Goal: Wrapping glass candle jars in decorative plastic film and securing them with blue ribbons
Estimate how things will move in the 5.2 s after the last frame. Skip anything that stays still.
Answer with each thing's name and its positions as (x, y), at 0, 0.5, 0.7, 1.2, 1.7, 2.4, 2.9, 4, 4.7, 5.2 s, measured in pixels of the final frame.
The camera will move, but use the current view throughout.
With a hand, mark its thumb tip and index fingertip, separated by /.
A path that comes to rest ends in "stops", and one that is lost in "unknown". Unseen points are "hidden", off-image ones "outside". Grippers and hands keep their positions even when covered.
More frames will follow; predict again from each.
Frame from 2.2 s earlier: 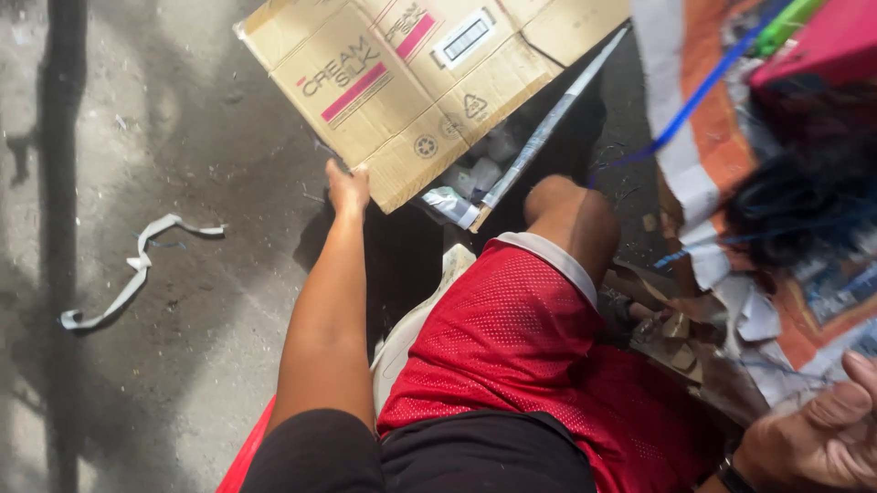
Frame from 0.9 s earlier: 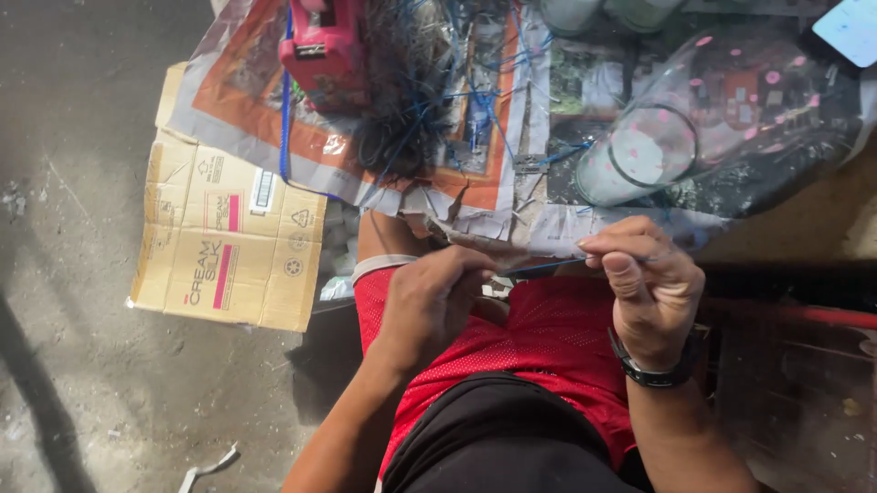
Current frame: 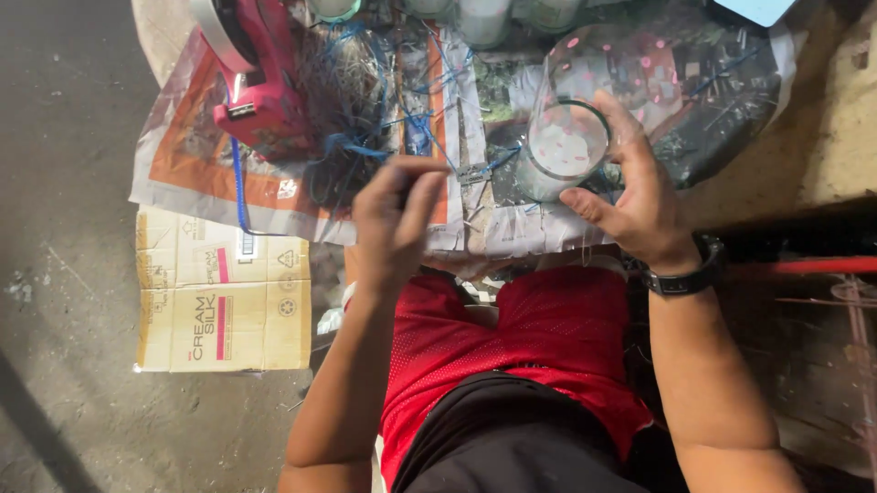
glass candle jar in pink-dotted film: (562, 151) (558, 151) (549, 159) (537, 160) (532, 172) stops
small dark metal clip: (473, 174) (480, 173) (466, 172) (188, 165) (151, 87) hidden hidden hidden hidden hidden
left hand: (429, 175)/(441, 174) (471, 183)/(456, 169) (458, 181)/(443, 175) (219, 157)/(212, 169) (174, 75)/(173, 91) (428, 183)/(411, 143) (519, 171)/(497, 103) (509, 181)/(507, 105) (543, 149)/(483, 147) (534, 134)/(490, 152)
right hand: (567, 190)/(601, 99) (556, 191)/(596, 106) (560, 196)/(594, 105) (557, 194)/(588, 102) (550, 193)/(584, 111) (516, 209)/(563, 106) (543, 206)/(581, 93) (528, 215)/(579, 89) (538, 128)/(552, 126) (572, 148)/(568, 121)

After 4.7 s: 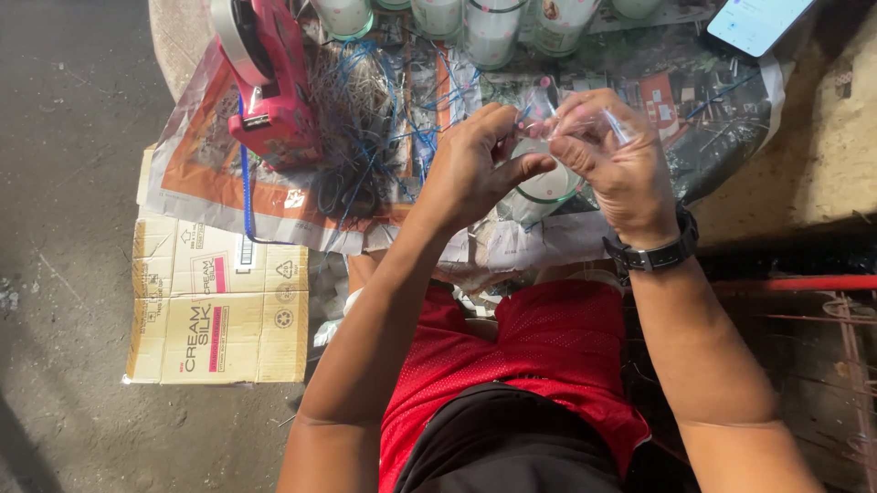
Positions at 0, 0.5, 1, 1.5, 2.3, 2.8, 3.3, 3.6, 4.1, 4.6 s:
left hand: (555, 160)/(496, 156) (545, 145)/(502, 161) (544, 149)/(515, 155) (535, 149)/(520, 147) (538, 145)/(529, 141) (542, 150)/(533, 145) (540, 150)/(530, 150) (537, 148)/(521, 146) (532, 152)/(519, 141) (460, 67)/(476, 89)
right hand: (551, 140)/(564, 138) (583, 160)/(578, 134) (547, 147)/(568, 155) (572, 140)/(557, 121) (546, 163)/(549, 129) (563, 138)/(553, 128) (558, 149)/(552, 129) (546, 160)/(559, 158) (536, 151)/(537, 131) (549, 141)/(540, 141)

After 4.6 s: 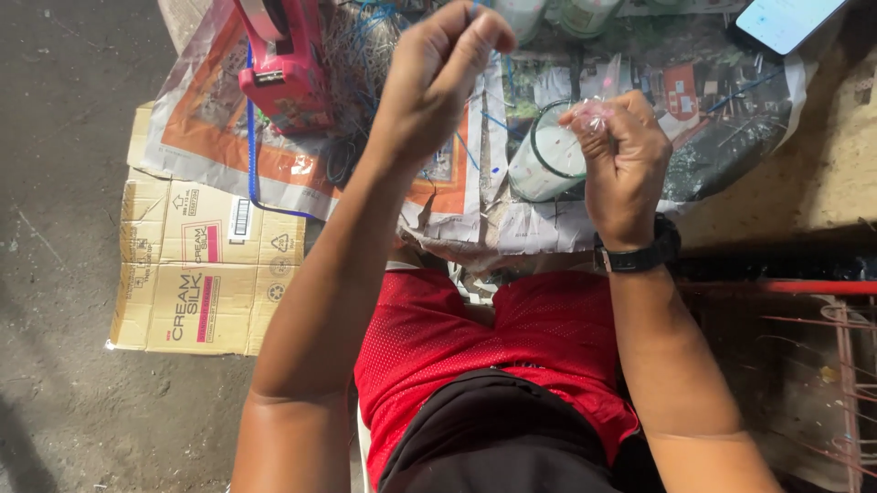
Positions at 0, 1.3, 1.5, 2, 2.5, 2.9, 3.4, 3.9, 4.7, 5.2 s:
glass candle jar in pink-dotted film: (551, 153) (555, 139) (555, 123) (555, 194) (613, 155) (570, 119) (569, 119) (597, 114) (584, 125) (586, 137)
thin blue ribbon: hidden hidden hidden hidden (591, 142) (594, 123) (590, 123) (596, 100) (584, 132) (626, 63)
left hand: (498, 29)/(512, 56) (508, 99)/(509, 118) (526, 157)/(537, 169) (600, 175)/(608, 131) (562, 160)/(541, 163) (588, 168)/(608, 165) (580, 179)/(588, 197) (564, 103)/(572, 136) (581, 191)/(575, 193) (604, 68)/(604, 69)
right hand: (579, 118)/(567, 119) (594, 86)/(582, 95) (599, 76)/(586, 90) (705, 162)/(668, 164) (645, 120)/(631, 129) (615, 68)/(600, 86) (615, 68)/(604, 81) (600, 69)/(613, 70) (621, 76)/(633, 71) (598, 103)/(601, 99)

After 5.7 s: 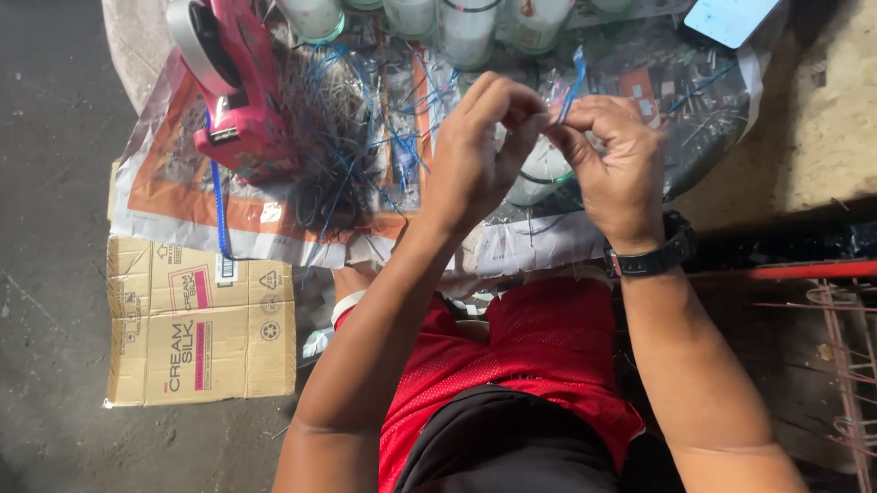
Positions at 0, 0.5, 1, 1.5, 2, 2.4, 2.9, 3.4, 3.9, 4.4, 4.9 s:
thin blue ribbon: (569, 96) (537, 86) (598, 123) (582, 65) (562, 101) (567, 148) (550, 147) (560, 149) (558, 164) (562, 122) (579, 107)
left hand: (546, 116)/(539, 117) (545, 116)/(533, 113) (577, 108)/(563, 105) (564, 98)/(554, 87) (558, 106)/(550, 131) (536, 135)/(523, 141) (501, 94)/(476, 99) (518, 84)/(477, 112) (549, 95)/(540, 108) (547, 104)/(545, 110) (576, 100)/(568, 97)
right hand: (548, 127)/(556, 126) (553, 119)/(552, 114) (556, 104)/(569, 122) (580, 108)/(573, 109) (573, 116)/(571, 113) (598, 157)/(603, 159) (618, 209)/(600, 204) (644, 155)/(622, 142) (564, 180)/(565, 181) (573, 126)/(575, 125) (579, 114)/(573, 107)

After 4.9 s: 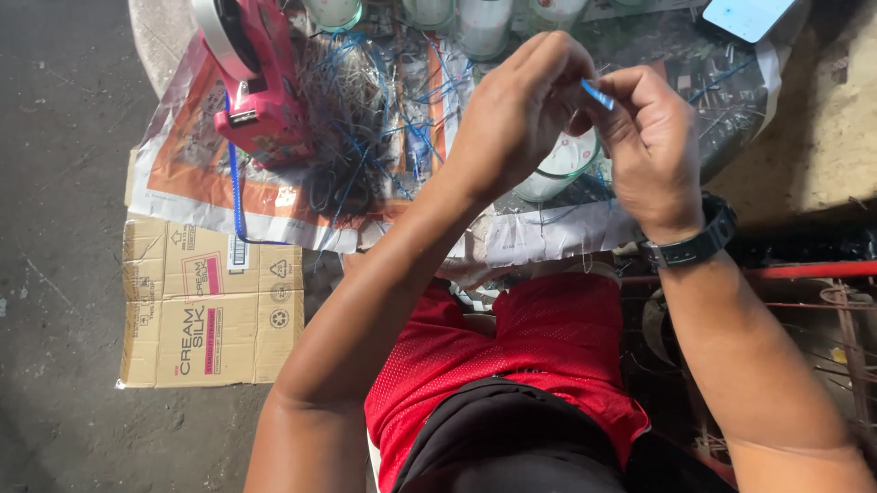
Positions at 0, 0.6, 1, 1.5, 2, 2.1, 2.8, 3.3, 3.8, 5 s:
thin blue ribbon: (592, 93) (586, 98) (584, 113) (568, 129) (576, 130) (560, 119) stops
black-handled scissors: (337, 183) (337, 183) (337, 183) (337, 183) (337, 183) (337, 183) (338, 179) (361, 164) (384, 88) (364, 92)
left hand: (589, 85)/(581, 82) (579, 110)/(568, 121) (582, 96)/(569, 117) (505, 99)/(489, 94) (345, 110)/(333, 114) (338, 155)/(328, 150) (348, 162)/(316, 164) (333, 117)/(338, 116) unknown
right hand: (592, 99)/(585, 94) (601, 92)/(610, 85) (587, 111)/(601, 116) (635, 157)/(629, 148) (638, 159)/(630, 153) (632, 155)/(630, 135) (347, 200)/(360, 193) (386, 179)/(377, 163) (464, 44)/(460, 45) (442, 111)/(432, 45)

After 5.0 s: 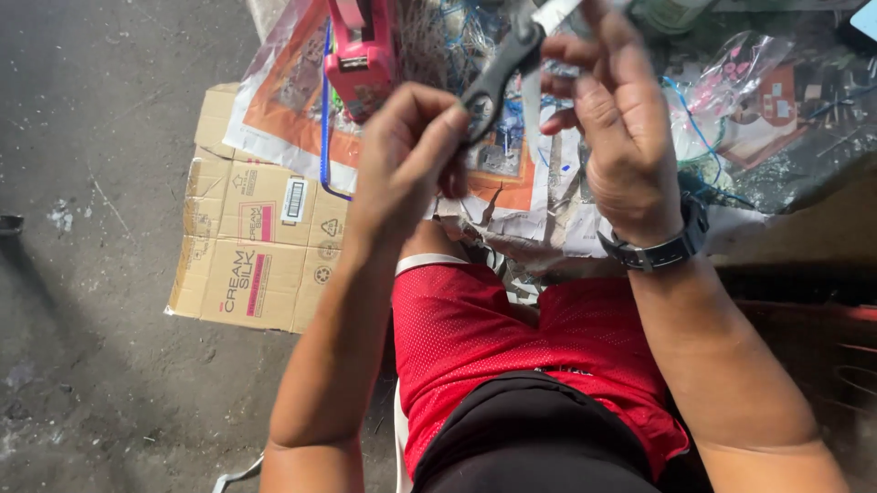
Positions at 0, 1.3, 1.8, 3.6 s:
black-handled scissors: (518, 52) (536, 253) (535, 263) (514, 156)
left hand: (462, 114)/(458, 124) (553, 317)/(576, 262) (558, 322)/(573, 259) (464, 157)/(479, 144)
right hand: (580, 86)/(587, 13) (709, 201)/(712, 191) (717, 82)/(704, 48) unknown

